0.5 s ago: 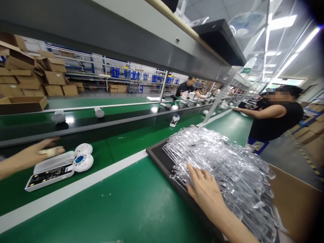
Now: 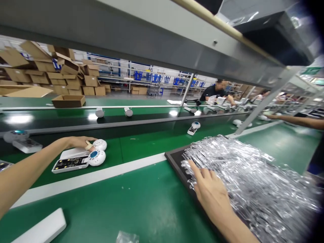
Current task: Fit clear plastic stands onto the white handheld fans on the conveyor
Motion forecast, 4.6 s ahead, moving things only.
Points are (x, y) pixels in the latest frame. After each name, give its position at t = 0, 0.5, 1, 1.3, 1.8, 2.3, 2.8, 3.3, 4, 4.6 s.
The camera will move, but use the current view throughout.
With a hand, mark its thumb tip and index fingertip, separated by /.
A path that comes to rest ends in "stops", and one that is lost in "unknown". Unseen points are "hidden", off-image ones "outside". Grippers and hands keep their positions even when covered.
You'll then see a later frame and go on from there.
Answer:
white handheld fan: (84, 151) (78, 151) (89, 148) (83, 145) (66, 143) (58, 139) (88, 135) (4, 151) stops
white handheld fan: (78, 162) (78, 162) (78, 162) (78, 162) (78, 162) (78, 162) (78, 162) outside (23, 147) (85, 140)
bunch of clear plastic stands: (195, 177) (147, 186) (151, 187) stops
clear plastic stand: hidden hidden (140, 152) (112, 145) (108, 145) (102, 141) (105, 142) (81, 147) stops
clear plastic stand: hidden hidden hidden hidden hidden hidden hidden (140, 164) (103, 167) (107, 147)
left hand: (97, 149)/(101, 141) (93, 152)/(95, 141) (89, 119)/(95, 119) (83, 117)/(84, 119) (78, 117)/(83, 119) (102, 131)/(103, 135) (107, 131)/(104, 133) outside (14, 93)/(71, 102) (81, 117)/(93, 118)
right hand: (202, 179)/(190, 162) (141, 180)/(141, 166) (143, 150)/(135, 142) (109, 147)/(115, 128) (100, 150)/(110, 133) (106, 142)/(108, 128) (123, 147)/(127, 150) (140, 170)/(141, 162) (86, 153)/(79, 160) (102, 144)/(111, 131)

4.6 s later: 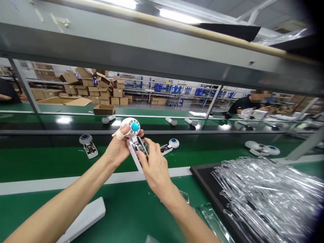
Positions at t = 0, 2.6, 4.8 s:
white handheld fan: (136, 143) (89, 146) (89, 146)
white handheld fan: (169, 146) (148, 142) (75, 152)
white handheld fan: (78, 223) (78, 223) (53, 233)
clear plastic stand: (141, 151) (87, 152) (87, 152)
clear plastic stand: hidden (149, 149) (82, 156)
left hand: (131, 125)/(136, 126) (155, 133)/(146, 130) (44, 240)/(54, 220)
right hand: (141, 149)/(146, 138) (146, 154)/(152, 144) (171, 192)/(168, 177)

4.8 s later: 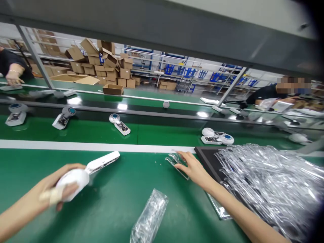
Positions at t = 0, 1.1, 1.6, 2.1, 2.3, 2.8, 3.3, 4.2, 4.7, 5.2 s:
white handheld fan: (87, 174) (115, 141) (154, 118) (144, 121) (149, 118) stops
white handheld fan: (218, 140) (218, 140) (218, 140) (218, 140) (218, 140) (187, 142) (178, 127) (152, 122) (131, 119) (103, 119)
clear plastic stand: (177, 159) (121, 149) (171, 126) (146, 125) (151, 121) stops
clear plastic stand: hidden (183, 170) (183, 170) (183, 170) (183, 170) (184, 164) (170, 137) (159, 132) (139, 128) hidden
left hand: (80, 178)/(83, 169) (114, 135)/(118, 141) (151, 124)/(147, 121) (145, 118)/(138, 115) (178, 125)/(177, 122) (194, 150)/(194, 141) (181, 110)/(168, 108) (160, 120)/(158, 123) (136, 116)/(133, 118) (130, 124)/(126, 118)
right hand: (176, 164)/(175, 152) (125, 155)/(126, 141) (165, 126)/(155, 135) (169, 171)/(171, 158) (171, 173)/(168, 159) (181, 170)/(176, 158) (169, 132)/(174, 124) (160, 133)/(161, 122) (156, 139)/(157, 146) (165, 184)/(163, 190)

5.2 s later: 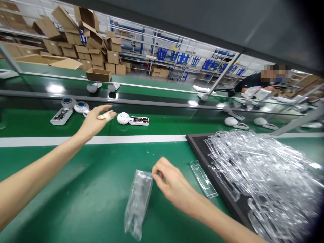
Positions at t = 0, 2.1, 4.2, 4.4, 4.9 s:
white handheld fan: (133, 119) hidden (183, 115) stops
white handheld fan: (236, 124) (236, 124) (202, 121) (205, 116) (207, 117)
clear plastic stand: (138, 202) (143, 128) hidden hidden hidden
clear plastic stand: hidden hidden (183, 174) (199, 151) (182, 127)
right hand: (156, 172)/(154, 179) (141, 129)/(142, 121) (220, 170)/(211, 167) (230, 152)/(229, 141) (195, 130)/(201, 119)

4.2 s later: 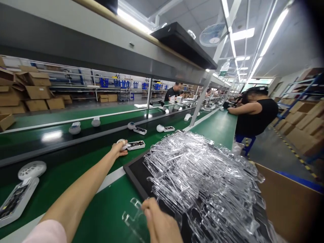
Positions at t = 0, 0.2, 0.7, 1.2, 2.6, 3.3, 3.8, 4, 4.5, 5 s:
white handheld fan: (131, 144) (124, 141) (101, 156) (90, 162) outside stops
white handheld fan: (137, 128) (137, 128) (137, 128) (137, 128) hidden (89, 141) (80, 154) (92, 149) outside outside
white handheld fan: (165, 128) (165, 128) (165, 128) (165, 128) (165, 128) (165, 128) (165, 128) (165, 128) (118, 150) (113, 149)
clear plastic stand: (138, 217) (142, 176) (120, 155) (116, 166) (45, 181) (45, 181) (45, 181) hidden hidden hidden
clear plastic stand: hidden hidden hidden hidden (139, 134) (88, 150) (98, 158) (103, 159) (46, 169) (46, 169)
left hand: (130, 140)/(126, 143) (124, 137)/(117, 133) (108, 141)/(106, 142) (108, 157)/(111, 153) unknown
right hand: (147, 206)/(142, 204) (140, 184)/(142, 165) (109, 168)/(115, 151) (110, 172)/(111, 152) (147, 141)/(146, 139) (111, 156)/(113, 137) (116, 139)/(113, 148) (117, 146)/(123, 153) (154, 162)/(154, 156) (157, 159)/(154, 157)

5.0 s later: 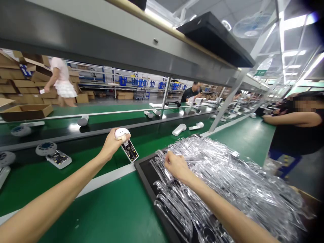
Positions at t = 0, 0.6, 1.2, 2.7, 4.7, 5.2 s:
white handheld fan: (127, 144) (121, 143) (112, 144) hidden outside hidden
white handheld fan: (179, 129) (179, 129) (179, 129) (161, 132) outside hidden
clear plastic stand: (163, 159) (130, 149) (128, 152) hidden outside hidden
left hand: (130, 135)/(123, 130) (132, 132)/(127, 133) (130, 141)/(129, 141) (166, 133)/(161, 128) outside/(16, 144) unknown
right hand: (169, 162)/(166, 159) (128, 155)/(136, 142) (132, 151)/(132, 141) unknown

